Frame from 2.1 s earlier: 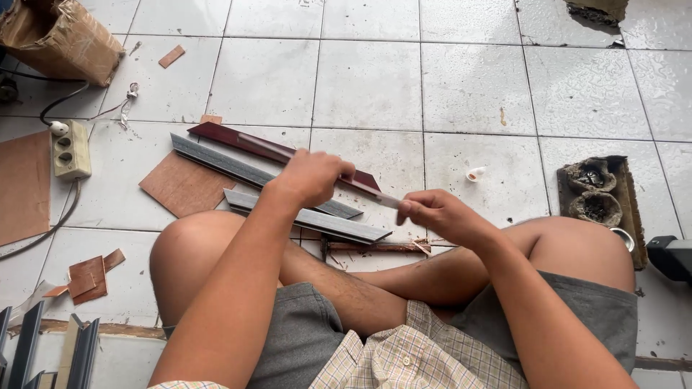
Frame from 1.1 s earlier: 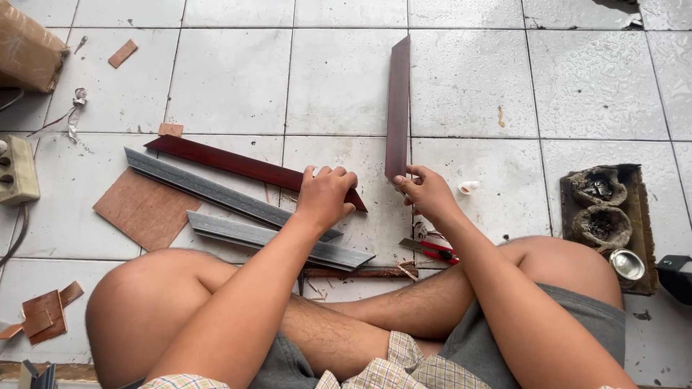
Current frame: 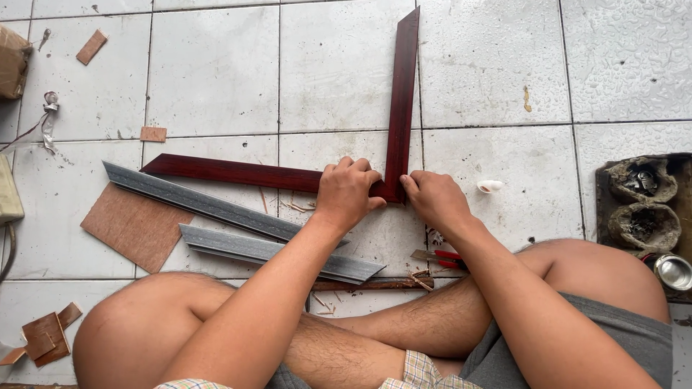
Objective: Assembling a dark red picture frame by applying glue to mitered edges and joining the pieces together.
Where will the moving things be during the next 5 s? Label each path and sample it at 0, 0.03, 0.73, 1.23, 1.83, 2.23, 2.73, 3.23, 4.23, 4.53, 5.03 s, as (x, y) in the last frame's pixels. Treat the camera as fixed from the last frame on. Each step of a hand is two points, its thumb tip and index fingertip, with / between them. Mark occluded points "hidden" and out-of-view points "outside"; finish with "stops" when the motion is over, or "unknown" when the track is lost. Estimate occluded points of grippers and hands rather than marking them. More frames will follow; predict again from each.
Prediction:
long dark red frame piece: (268, 176) (268, 176) (279, 182) (274, 163) (287, 176) (279, 178) (276, 177) (276, 180) (275, 179) (235, 164) (253, 177)
left hand: (379, 199)/(375, 179) (379, 199)/(375, 179) (368, 199)/(363, 178) (359, 198)/(364, 173) (375, 201)/(373, 177) (379, 200)/(378, 174) (382, 200)/(380, 179) (382, 198)/(379, 181) (380, 197)/(380, 175) (336, 172)/(334, 151) (353, 189)/(352, 169)
right hand: (405, 178)/(410, 197) (405, 178)/(410, 197) (417, 175)/(422, 199) (418, 184)/(426, 198) (415, 186)/(420, 200) (412, 182)/(416, 194) (407, 182)/(412, 195) (406, 181)/(412, 194) (406, 183)/(413, 195) (395, 201)/(417, 171) (413, 183)/(429, 170)

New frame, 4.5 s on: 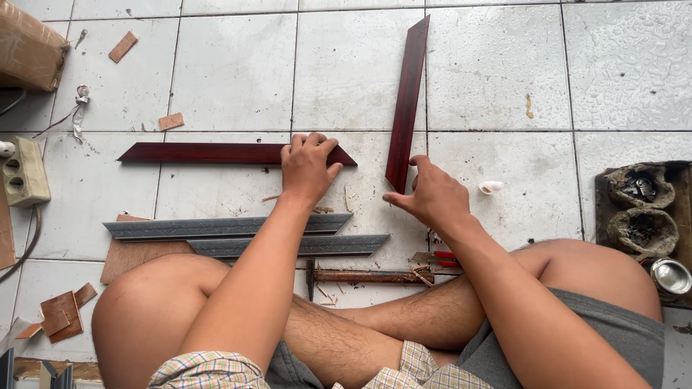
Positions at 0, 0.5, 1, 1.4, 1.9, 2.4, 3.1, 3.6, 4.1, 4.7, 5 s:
short dark red frame piece: (408, 103) (411, 95) (409, 94) (413, 85) (406, 90) (401, 104) stops
long dark red frame piece: (238, 153) (255, 167) (251, 165) (246, 153) (261, 164) (273, 173) stops
left hand: (336, 166)/(335, 145) (353, 182)/(352, 163) (351, 177)/(351, 156) (347, 162)/(346, 140) (366, 183)/(366, 160) (380, 202)/(374, 178) stops
right hand: (393, 193)/(415, 165) (411, 177)/(427, 165) (407, 179)/(423, 170) (419, 156)/(420, 159) (416, 160)/(418, 163) (403, 177)/(408, 178) (399, 179)/(407, 195) stops

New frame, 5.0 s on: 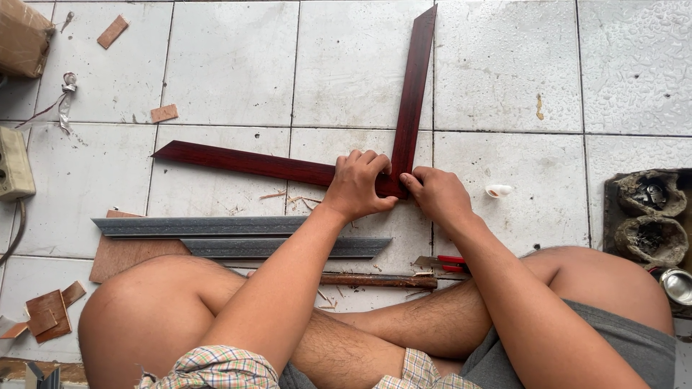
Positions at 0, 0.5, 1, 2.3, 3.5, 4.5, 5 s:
left hand: (392, 198)/(386, 173) (393, 198)/(394, 167) (390, 198)/(410, 163) (393, 197)/(410, 174) (394, 195)/(412, 173) stops
right hand: (405, 176)/(413, 196) (404, 175)/(412, 195) (401, 183)/(410, 194) (404, 194)/(411, 214) (416, 200)/(408, 207) (457, 190)/(451, 193) (527, 210)/(536, 175)

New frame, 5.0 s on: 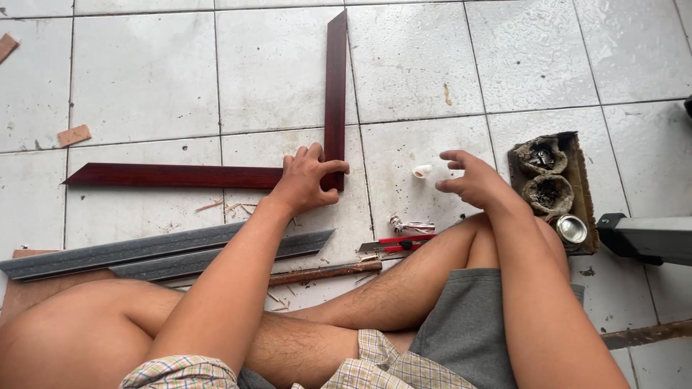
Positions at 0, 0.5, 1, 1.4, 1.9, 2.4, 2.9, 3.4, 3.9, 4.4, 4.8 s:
small white glue bottle: (423, 171) (404, 165) (366, 194) (366, 196) (365, 195) (366, 194) (365, 195) (364, 194) (364, 195) (364, 195) (384, 177)
right hand: (443, 188)/(446, 158) (402, 175)/(400, 168) (375, 206)/(377, 195) (377, 206)/(379, 198) (374, 205)/(379, 198) (373, 204)/(379, 197) (371, 204)/(377, 197) (371, 203)/(376, 196) (371, 203)/(376, 196) (372, 204)/(375, 196) (385, 191)/(385, 178)

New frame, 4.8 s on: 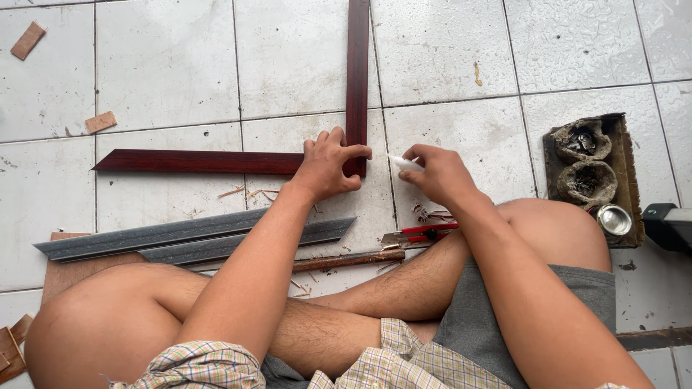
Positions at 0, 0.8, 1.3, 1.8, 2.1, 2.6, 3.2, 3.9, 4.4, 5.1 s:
long dark red frame piece: (229, 163) (227, 163) (228, 163) (228, 163) (227, 163) (230, 162) (230, 162) (233, 160) (243, 165) (243, 165)
small white glue bottle: (407, 164) (428, 145) stops
left hand: (353, 178)/(368, 154) (353, 177)/(369, 153) (353, 177)/(368, 154) (354, 178)/(368, 154) (354, 178)/(367, 156) (357, 176)/(367, 153) (364, 174)/(367, 152) (376, 181)/(370, 138) (367, 185)/(368, 145) (371, 220)/(351, 171)
right hand: (407, 178)/(408, 165) (421, 156)/(428, 141) (421, 166)/(439, 157) (369, 176)/(377, 169) (390, 178)/(377, 169) (383, 181)/(388, 172) (399, 161)/(399, 164) (398, 150)/(391, 169) (412, 177)/(401, 159) (411, 209)/(431, 164)

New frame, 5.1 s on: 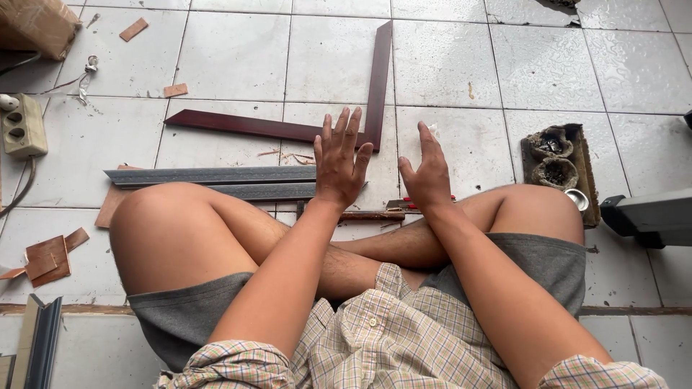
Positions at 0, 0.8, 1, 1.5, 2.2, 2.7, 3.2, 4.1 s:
short dark red frame piece: (378, 84) (378, 84) (378, 84) (378, 84) (391, 91) (389, 96) (396, 83) (500, 148)
long dark red frame piece: (270, 129) (270, 129) (270, 129) (268, 122) (274, 125) (270, 128) (270, 118) (310, 16)
left hand: (371, 145)/(361, 110) (372, 125)/(355, 152) (345, 116)/(339, 121) (350, 148)/(348, 122) (353, 150)/(354, 126) (338, 137)/(327, 145) (340, 143)/(327, 142) (345, 111)/(332, 72)
right hand: (404, 159)/(422, 121) (398, 142)/(392, 153) (404, 137)/(396, 147) (396, 136)/(390, 142) (382, 118)/(377, 133) (374, 134)/(375, 138) (369, 130)/(369, 130) (364, 138)/(372, 108)

